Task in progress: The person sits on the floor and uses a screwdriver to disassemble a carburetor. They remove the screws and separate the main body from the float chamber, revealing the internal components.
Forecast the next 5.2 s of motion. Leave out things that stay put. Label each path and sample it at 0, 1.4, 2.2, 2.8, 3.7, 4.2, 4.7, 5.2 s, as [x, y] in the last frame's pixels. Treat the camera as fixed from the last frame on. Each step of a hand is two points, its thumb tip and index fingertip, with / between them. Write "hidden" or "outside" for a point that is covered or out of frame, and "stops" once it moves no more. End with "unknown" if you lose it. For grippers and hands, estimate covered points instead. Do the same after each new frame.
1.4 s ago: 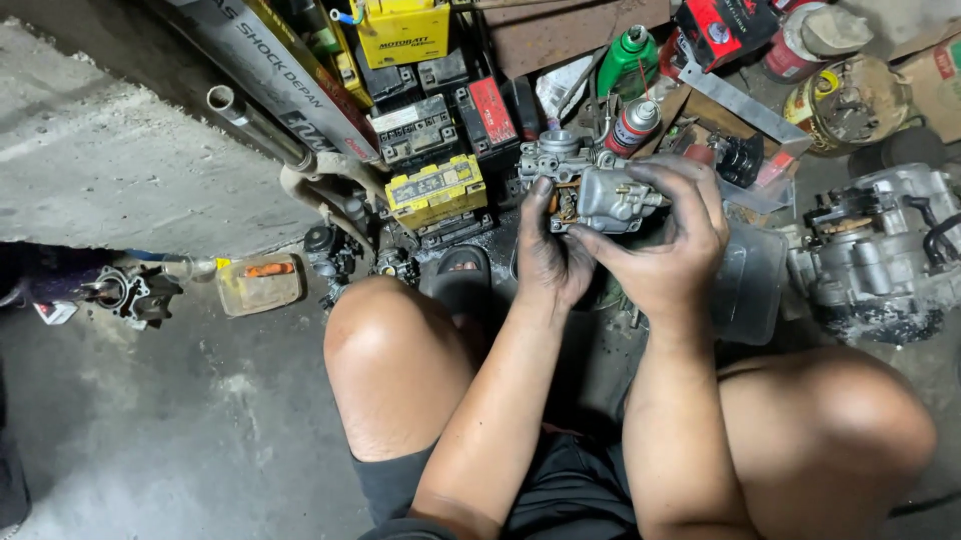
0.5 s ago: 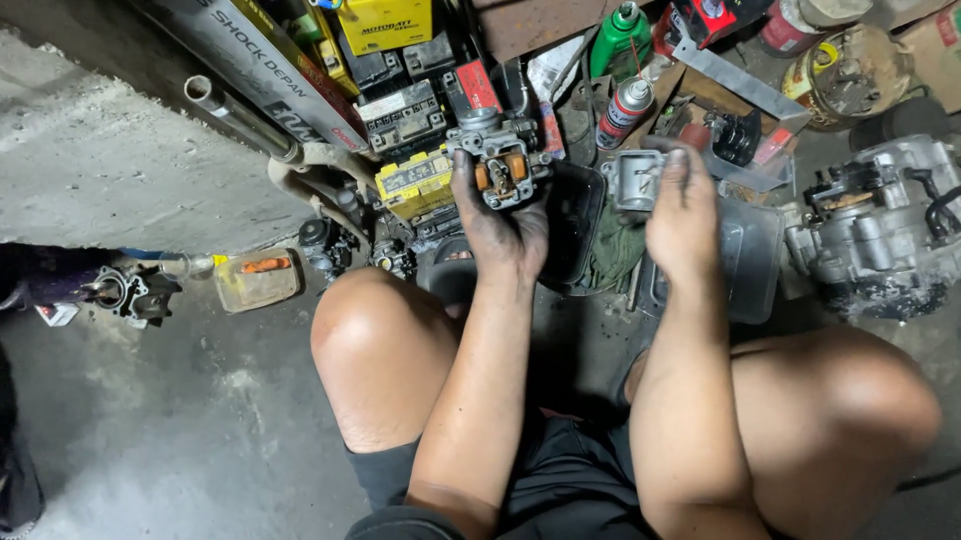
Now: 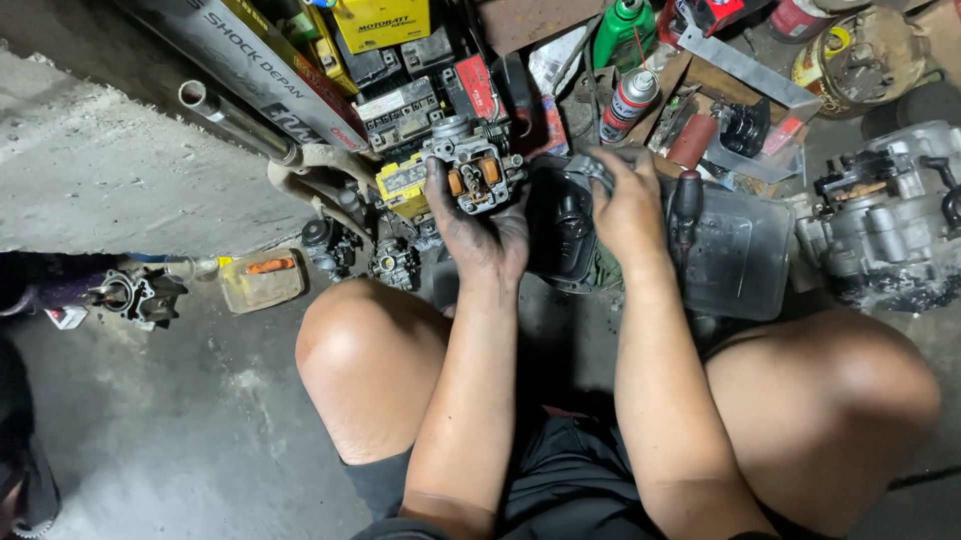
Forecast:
metal carburetor body: [471, 166] [506, 170] [561, 176] [576, 183] [595, 192] [641, 170] [672, 159] [645, 145]
left hand: [427, 145]/[457, 141] [454, 146]/[493, 128] [519, 146]/[556, 134] [541, 141]/[563, 145] [542, 113]/[571, 125] [552, 172]/[562, 140] [606, 218]/[601, 158] [662, 202]/[598, 121]
right hand: [594, 185]/[587, 150] [588, 160]/[581, 140] [581, 181]/[643, 104] [649, 154]/[667, 119] [603, 185]/[609, 144] [674, 162]/[676, 137] [715, 151]/[707, 128] [676, 154]/[687, 141]

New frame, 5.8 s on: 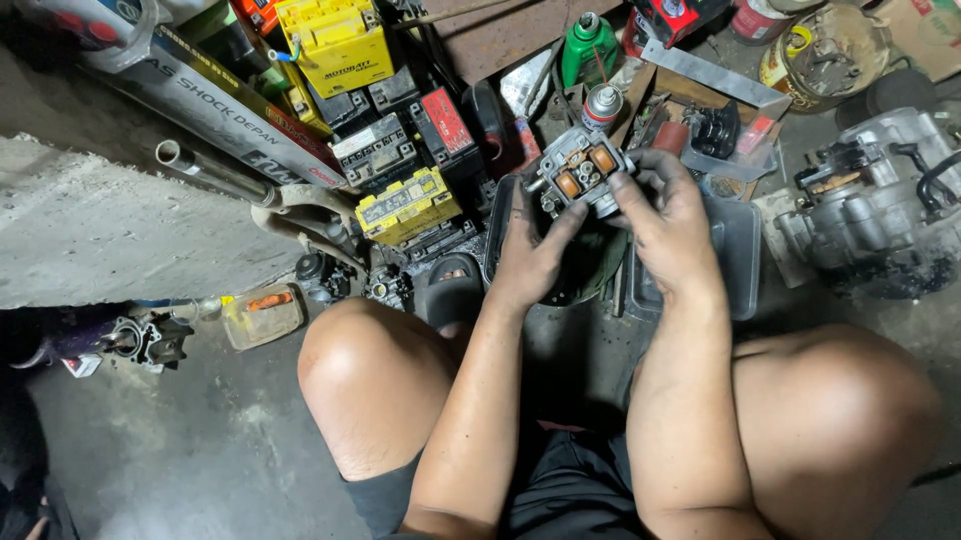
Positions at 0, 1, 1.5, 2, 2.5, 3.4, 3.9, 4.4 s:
metal carburetor body: [581, 171] [543, 191] [541, 190] [539, 195] [541, 207] [545, 204] [542, 196] [538, 186]
left hand: [589, 204]/[551, 159] [582, 214]/[525, 156] [538, 196]/[498, 143] [564, 201]/[509, 153] [486, 208]/[502, 178] [463, 193]/[511, 153] [461, 190]/[509, 156] [568, 196]/[510, 154]
right hand: [619, 181]/[629, 162] [576, 214]/[596, 188] [577, 204]/[592, 191] [578, 199]/[585, 197] [566, 213]/[578, 213] [564, 222]/[579, 208] [564, 207]/[583, 200] [626, 163]/[590, 193]

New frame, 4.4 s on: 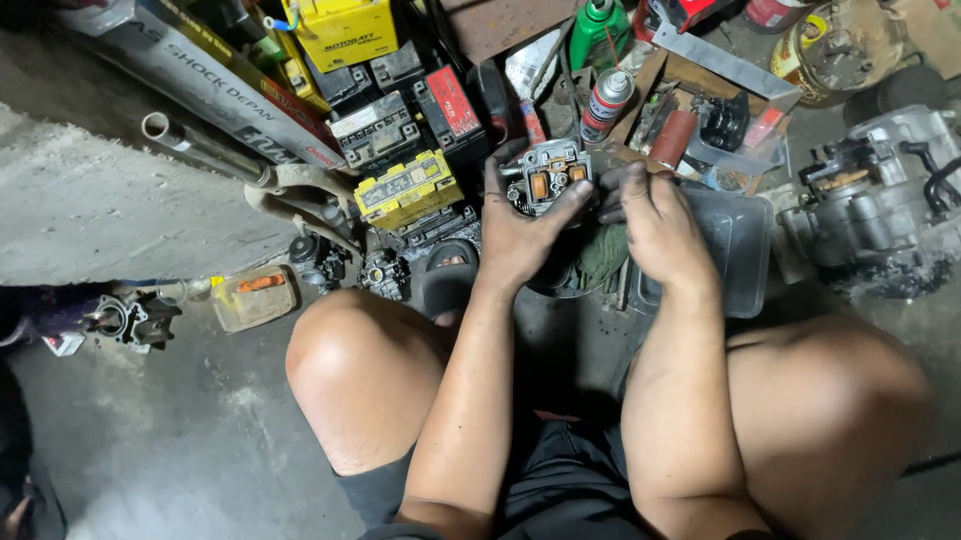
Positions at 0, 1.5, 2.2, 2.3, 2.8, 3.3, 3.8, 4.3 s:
metal carburetor body: [551, 179] [549, 177] [620, 188] [616, 187] [624, 205] [619, 210] stops
red and black screwdriver: hidden [666, 219] [687, 209] [717, 185] [947, 162] [844, 151] [845, 155] [837, 152]
left hand: [584, 190]/[522, 143] [586, 185]/[525, 150] [660, 199]/[588, 146] [655, 199]/[585, 146] [657, 218]/[611, 170] [639, 192]/[602, 179] [636, 191]/[600, 179] [629, 192]/[595, 180]
right hand: [647, 157]/[604, 187] [693, 168]/[694, 162] [664, 230]/[684, 219] [688, 216]/[712, 206] [877, 170]/[840, 145] [780, 154]/[748, 141] [781, 157]/[753, 147] [779, 157]/[746, 150]

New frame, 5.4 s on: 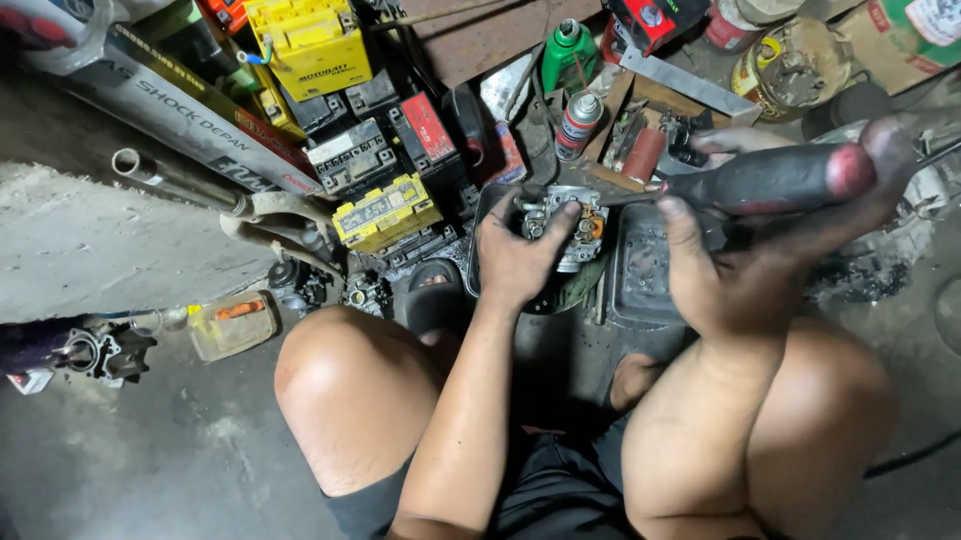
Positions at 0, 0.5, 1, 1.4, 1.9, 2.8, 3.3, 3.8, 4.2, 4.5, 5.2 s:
red and black screwdriver: [736, 185] [706, 196] [684, 201] [719, 209] [695, 216] [729, 187] [711, 185] [738, 201] [753, 193] [760, 196] [663, 167]
left hand: [572, 207]/[551, 199] [567, 212]/[528, 201] [561, 215]/[519, 202] [568, 215]/[516, 199] [569, 218]/[540, 212] [565, 215]/[545, 211] [571, 214]/[546, 206] [574, 212]/[541, 204] [571, 210]/[556, 208] [569, 209]/[556, 209] [587, 196]/[532, 194]
right hand: [678, 192]/[888, 139] [663, 204]/[820, 149] [648, 212]/[776, 143] [694, 228]/[822, 163] [702, 234]/[791, 161] [698, 189]/[893, 144] [662, 200]/[744, 156] [666, 205]/[686, 157] [640, 202]/[691, 152] [655, 194]/[687, 168] [607, 218]/[631, 191]

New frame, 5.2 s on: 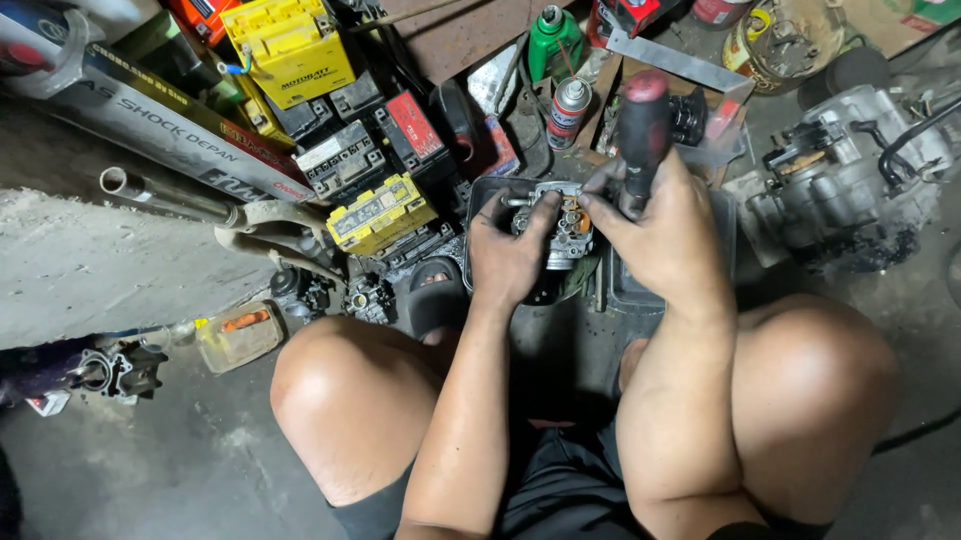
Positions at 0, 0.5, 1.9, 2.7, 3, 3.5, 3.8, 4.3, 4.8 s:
red and black screwdriver: [643, 143] [632, 145] [624, 163] [623, 169] [623, 176] [622, 176] [622, 179] [628, 175] [639, 170]
left hand: [570, 179]/[518, 182] [568, 183]/[514, 185] [567, 182]/[516, 185] [560, 186]/[530, 187] [562, 186]/[531, 186] [558, 188]/[542, 190] [556, 187]/[542, 192] [565, 185]/[550, 190] [571, 189]/[557, 196]
right hand: [592, 199]/[613, 170] [589, 203]/[605, 181] [582, 200]/[592, 193] [580, 203]/[591, 196] [586, 200]/[586, 191] [584, 200]/[609, 209] [595, 190]/[620, 204] [605, 190]/[619, 195] [606, 196]/[632, 208]

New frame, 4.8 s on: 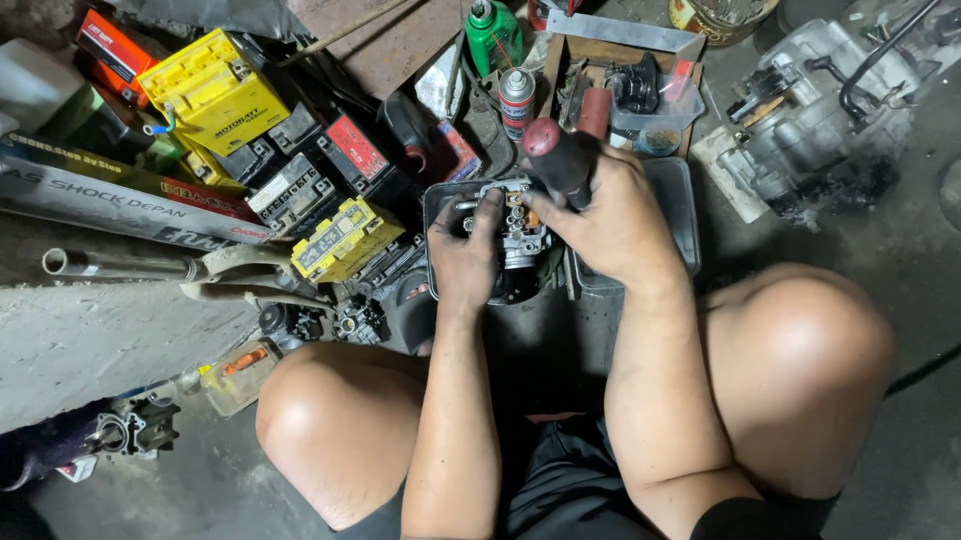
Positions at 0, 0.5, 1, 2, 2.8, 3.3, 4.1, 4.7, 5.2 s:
metal carburetor body: [510, 222] [513, 224] [529, 217] [577, 211] [519, 222] [485, 238] [486, 237] [510, 234] [526, 234]
red and black screwdriver: [560, 164] [568, 171] [602, 145] [675, 149] [604, 165] [518, 202] [517, 198] [549, 191] [573, 184]
left hand: [502, 192]/[498, 198] [503, 194]/[497, 201] [526, 187]/[507, 193] [576, 183]/[553, 184] [488, 197]/[497, 192] [455, 210]/[468, 210] [460, 204]/[472, 200] [485, 195]/[497, 194] [495, 195]/[505, 197]
right hand: [534, 194]/[560, 202] [546, 190]/[571, 206] [580, 171]/[601, 183] [647, 169]/[664, 170] [533, 242]/[563, 180] [487, 262]/[492, 181] [487, 245]/[493, 184] [518, 228]/[542, 198] [537, 224]/[564, 195]

